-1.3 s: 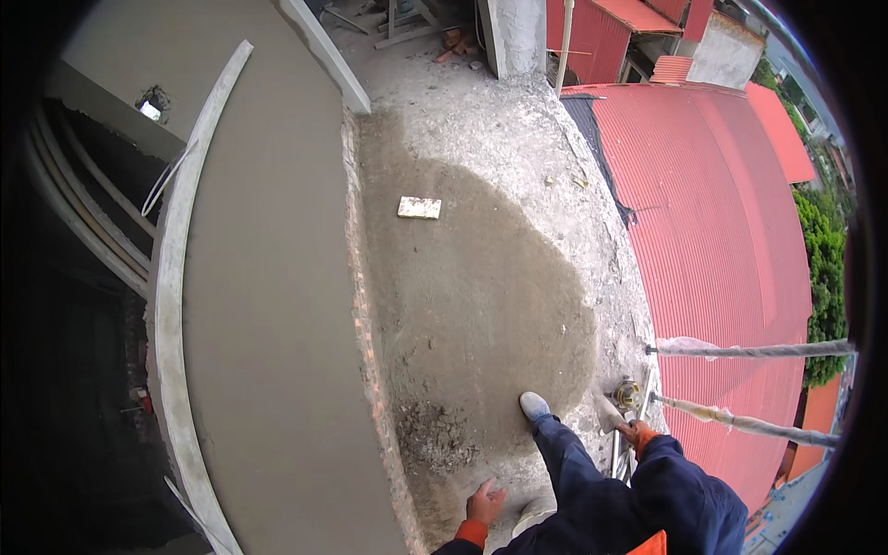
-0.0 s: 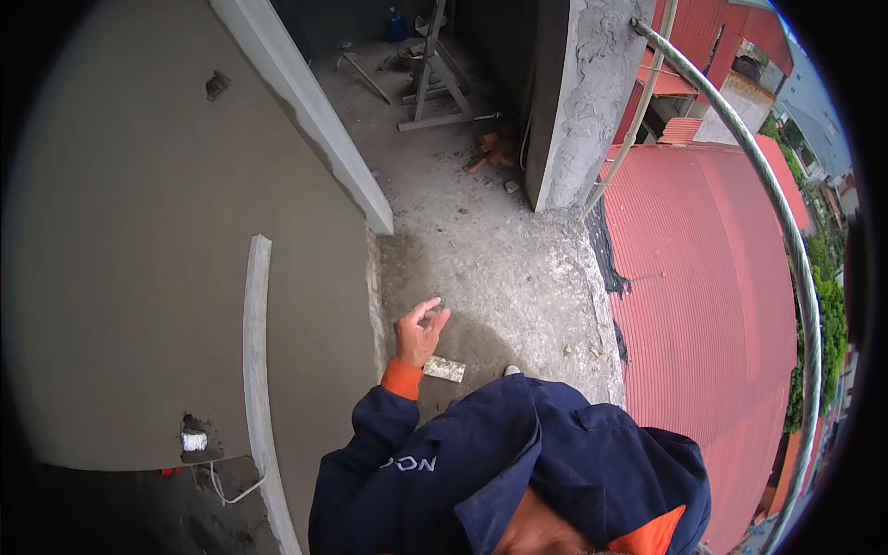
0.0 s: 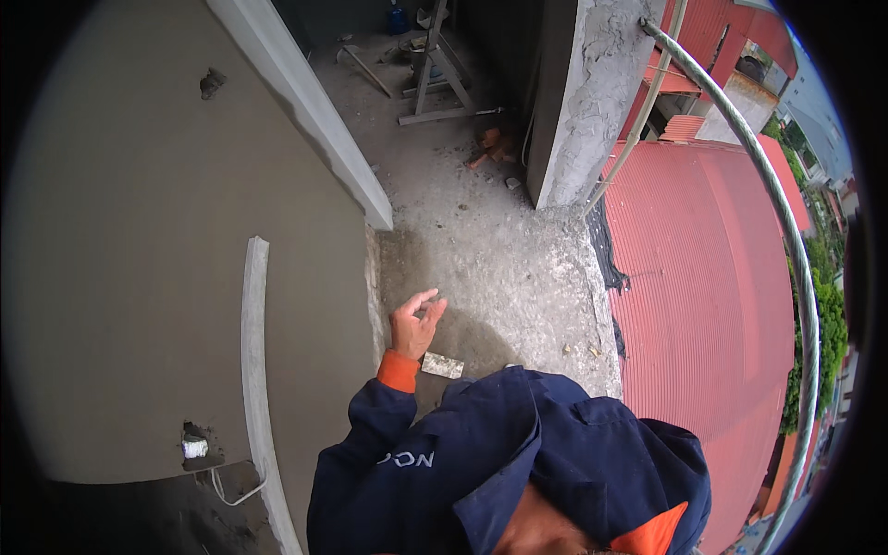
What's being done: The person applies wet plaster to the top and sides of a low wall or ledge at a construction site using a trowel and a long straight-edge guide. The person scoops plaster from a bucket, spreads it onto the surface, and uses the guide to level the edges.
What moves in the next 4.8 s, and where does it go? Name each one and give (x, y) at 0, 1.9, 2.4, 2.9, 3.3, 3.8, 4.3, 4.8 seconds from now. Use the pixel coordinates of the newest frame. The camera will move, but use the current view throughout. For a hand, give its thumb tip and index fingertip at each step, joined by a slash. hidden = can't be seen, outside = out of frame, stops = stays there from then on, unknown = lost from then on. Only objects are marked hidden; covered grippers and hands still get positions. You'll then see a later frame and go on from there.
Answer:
pointed trowel with wooden handle: hidden (411, 87) (375, 48) (383, 23) (388, 9) (375, 21) (391, 13) (435, 21)
left hand: (442, 300)/(433, 289) outside unknown
right hand: (582, 409)/(587, 408) (410, 85)/(418, 91) (373, 48)/(379, 53) (377, 23)/(382, 28) (381, 9)/(388, 13) (367, 21)/(366, 25) (383, 12)/(382, 17) (427, 21)/(428, 23)

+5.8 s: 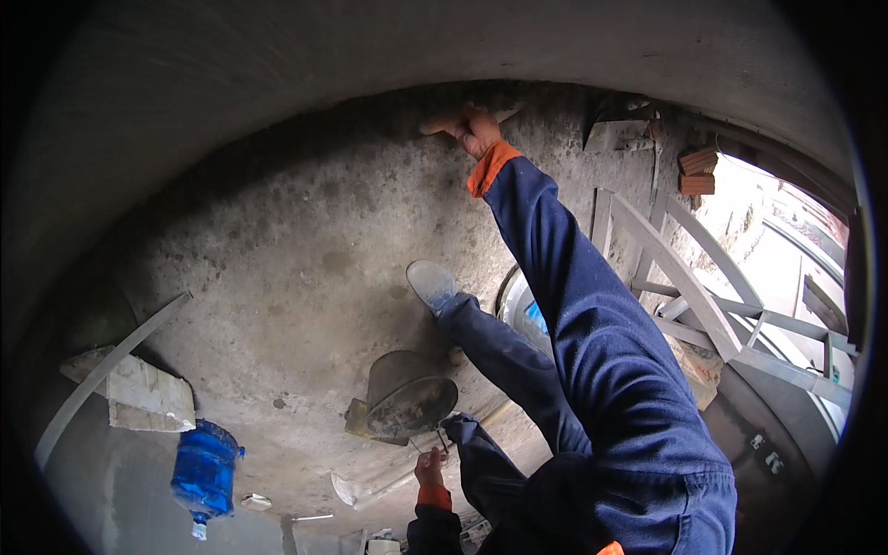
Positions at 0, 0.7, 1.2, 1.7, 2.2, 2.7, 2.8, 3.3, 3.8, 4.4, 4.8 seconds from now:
pointed trowel with wooden handle: (479, 119) (621, 320) (617, 494) (616, 472) (689, 398) (748, 311) (750, 293) (765, 256) (773, 251) (769, 239) (776, 235)
dark mortar-stained bucket with wire handle: (411, 398) (377, 422) (336, 438) (411, 431) (541, 395) hidden hidden hidden (742, 197) (771, 167) (782, 187)
left hand: (433, 446)/(435, 451) (385, 490)/(388, 494) (344, 519)/(325, 507) (436, 488)/(426, 483) (569, 441)/(560, 440) (697, 302)/(691, 303) (714, 278)/(709, 279) (745, 240)/(742, 241) (759, 207)/(758, 209) (780, 166)/(778, 165) (787, 187)/(785, 185)
right hand: (467, 104)/(458, 104) (593, 367)/(596, 341) (608, 510)/(610, 492) (610, 478)/(611, 472) (682, 409)/(682, 402) (743, 320)/(742, 317) (748, 299)/(745, 297) (765, 261)/(761, 258) (774, 253)/(770, 251) (770, 240)/(767, 238) (777, 239)/(775, 235)

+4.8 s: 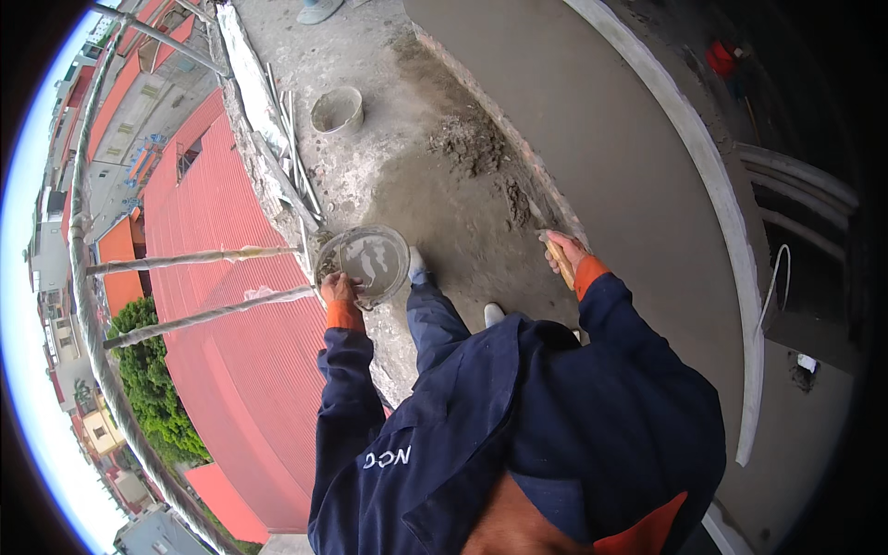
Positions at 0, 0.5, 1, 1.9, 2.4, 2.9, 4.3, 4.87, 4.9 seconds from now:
pointed trowel with wooden handle: (533, 225) (494, 155) (469, 160) (485, 180) (489, 182) (505, 127) (466, 119) (474, 142) (473, 143)
dark mortar-stained bucket with wire handle: (362, 266) (389, 140) (393, 153) (414, 133) (414, 132) (394, 143) stops
left hand: (343, 271)/(345, 272) (379, 138)/(379, 137) (361, 155)/(358, 161) (391, 143)/(392, 143) (393, 138)/(393, 137) (370, 169)/(376, 169) (326, 209)/(325, 211) (404, 170)/(401, 155) (407, 172)/(404, 156)
right hand: (549, 231)/(542, 240) (489, 169)/(502, 169) (472, 177)/(479, 174) (483, 194)/(492, 192) (485, 196)/(492, 196) (497, 139)/(507, 136) (470, 131)/(479, 128) (477, 153)/(486, 153) (476, 156)/(485, 154)

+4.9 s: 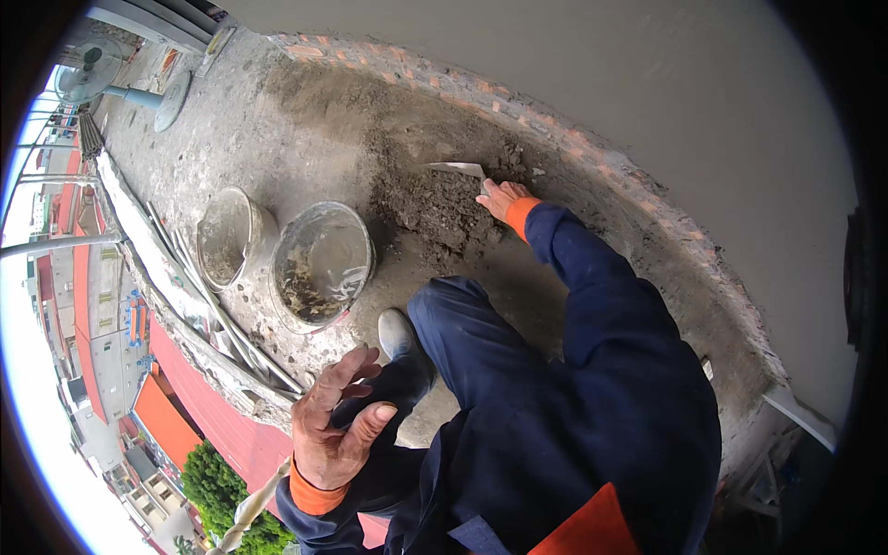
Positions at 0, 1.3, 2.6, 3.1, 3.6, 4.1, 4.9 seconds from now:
pointed trowel with wooden handle: (465, 171) (470, 212) (453, 289) (456, 234) (488, 250) (484, 270) (426, 285)
dark mortar-stained bucket with wire handle: (323, 264) (323, 264) (323, 264) (328, 252) (350, 237) (375, 235) (326, 249)
left hand: (390, 407)/(355, 349) (360, 321)/(327, 291) (310, 307)/(323, 320) (330, 300)/(337, 297) (333, 279)/(331, 276) (354, 268)/(345, 255) (325, 291)/(330, 291)
right hand: (484, 192)/(494, 181) (486, 244)/(500, 232) (459, 296)/(470, 290) (468, 232)/(469, 255) (500, 248)/(503, 272) (499, 273)/(509, 295) (441, 297)/(443, 281)

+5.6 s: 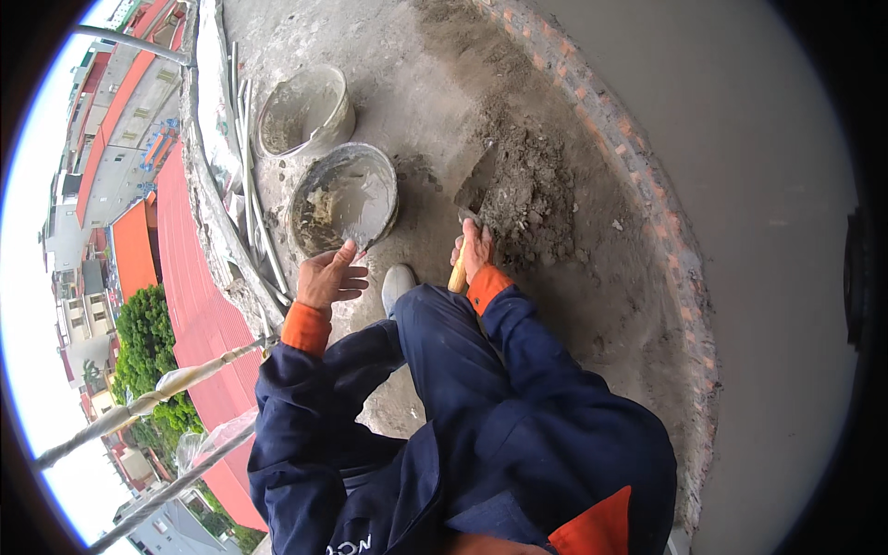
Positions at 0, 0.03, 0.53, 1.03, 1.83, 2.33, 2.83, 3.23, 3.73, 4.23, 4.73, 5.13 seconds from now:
pointed trowel with wooden handle: (473, 201) (460, 190) (488, 184) (565, 165) (536, 213) (586, 203) (557, 254) (572, 219) (571, 205) (584, 163) (527, 177) (590, 158)
left hand: (353, 243)/(357, 260) (352, 243)/(355, 255) (400, 280)/(377, 233) (405, 298)/(384, 245) (426, 243)/(409, 197) (392, 203)/(373, 166) (389, 228)/(377, 189) (403, 222)/(388, 182) (378, 271)/(366, 228) (375, 285)/(360, 241) (363, 315)/(345, 270) (387, 297)/(375, 249)
right hand: (466, 215)/(465, 221) (453, 209)/(454, 216) (496, 193)/(482, 205) (565, 180)/(579, 174) (536, 260)/(552, 252) (577, 239)/(593, 239) (553, 300)/(568, 293) (572, 241)/(587, 244) (565, 230)/(581, 233) (586, 187)/(603, 183) (552, 198)/(564, 190) (596, 175)/(608, 183)

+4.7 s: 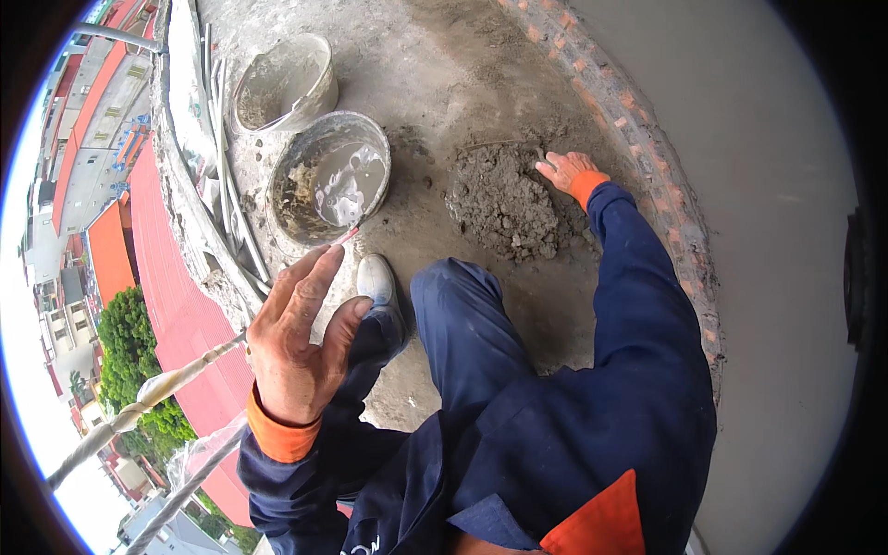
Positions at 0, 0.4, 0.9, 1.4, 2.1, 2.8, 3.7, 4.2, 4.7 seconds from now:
pointed trowel with wooden handle: (513, 148) (578, 128) (624, 236) (568, 205) (557, 221) (482, 208) (527, 247) (582, 225) (555, 232)
left hand: (362, 306)/(336, 252) (392, 281)/(375, 222) (393, 266)/(387, 213) (409, 259)/(399, 203) (384, 255)/(363, 208) (389, 264)/(373, 215) (399, 267)/(386, 218) (428, 254)/(411, 204) (398, 234)/(379, 190)
right hand: (541, 170)/(552, 161) (584, 145)/(596, 154) (609, 250)/(610, 265) (563, 230)/(573, 230) (557, 276)/(570, 261) (486, 219)/(482, 228) (518, 265)/(533, 262) (578, 241)/(595, 221) (558, 290)/(569, 277)

